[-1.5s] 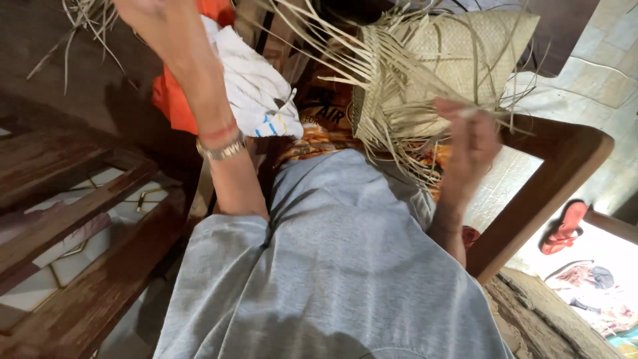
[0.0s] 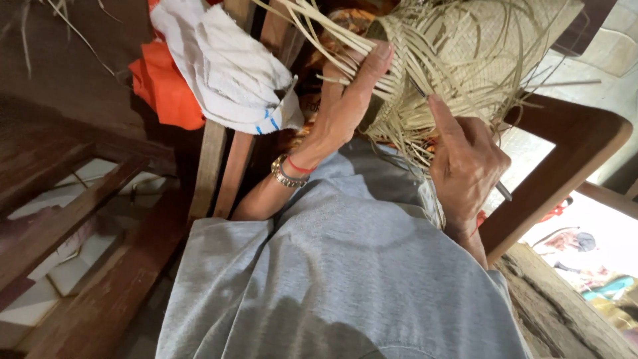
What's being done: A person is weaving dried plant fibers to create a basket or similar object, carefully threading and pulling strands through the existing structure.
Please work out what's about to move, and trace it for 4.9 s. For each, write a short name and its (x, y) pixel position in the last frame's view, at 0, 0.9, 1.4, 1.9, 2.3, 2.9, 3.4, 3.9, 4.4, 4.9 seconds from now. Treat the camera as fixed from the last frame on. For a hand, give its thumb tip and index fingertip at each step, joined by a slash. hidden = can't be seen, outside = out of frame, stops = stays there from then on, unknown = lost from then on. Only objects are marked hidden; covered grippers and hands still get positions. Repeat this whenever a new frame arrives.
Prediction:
thin metal weaving tool: (459, 138) (478, 149) (470, 141) (466, 142) (458, 138) (444, 121) (432, 106) (431, 105) (437, 101) (443, 111)
left hand: (387, 57)/(397, 50) (402, 68)/(399, 93) (412, 78)/(416, 77) (408, 79)/(409, 74) (400, 81)/(397, 67) (411, 81)/(404, 63) (399, 87)/(401, 83) (396, 100)/(405, 83) (405, 93)/(412, 81) (399, 83)/(399, 88)
right hand: (457, 127)/(442, 97) (467, 133)/(457, 117) (465, 137)/(449, 107) (466, 136)/(442, 101) (449, 128)/(433, 100) (449, 130)/(429, 96) (439, 119)/(432, 104) (437, 122)/(434, 109) (437, 112)/(435, 104) (433, 107)/(435, 101)

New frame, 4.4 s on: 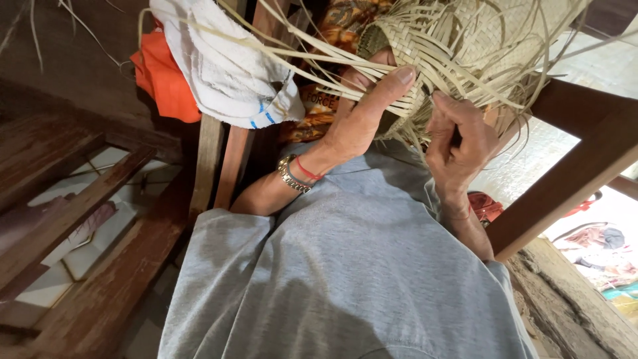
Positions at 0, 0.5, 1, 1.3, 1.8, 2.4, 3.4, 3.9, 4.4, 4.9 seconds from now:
woven straw basket: (469, 55) (466, 50) (474, 47) (475, 46) (475, 54) (480, 53) (485, 20) (467, 25) stops
thin metal weaving tool: (435, 100) (439, 114) (446, 121) (453, 133) (448, 143) (450, 135) (461, 112) (468, 99) stops
long dried fiber strand: hidden hidden hidden (291, 56) (305, 48) (334, 9) (628, 61) outside outside outside
left hand: (404, 87)/(414, 72) (395, 78)/(397, 83) (386, 68)/(393, 51) (370, 80)/(366, 68) (397, 169)/(398, 123) (382, 83)/(396, 53) (517, 73)/(518, 72) (478, 93)/(473, 106) outside (485, 188)/(456, 198)
right hand: (442, 107)/(438, 100) (435, 104)/(437, 97) (437, 104)/(438, 96) (435, 100)/(437, 93) (435, 104)/(435, 97) (439, 101)/(432, 91) (465, 110)/(451, 135) (576, 39)/(554, 55) outside/(594, 46) outside/(463, 2)

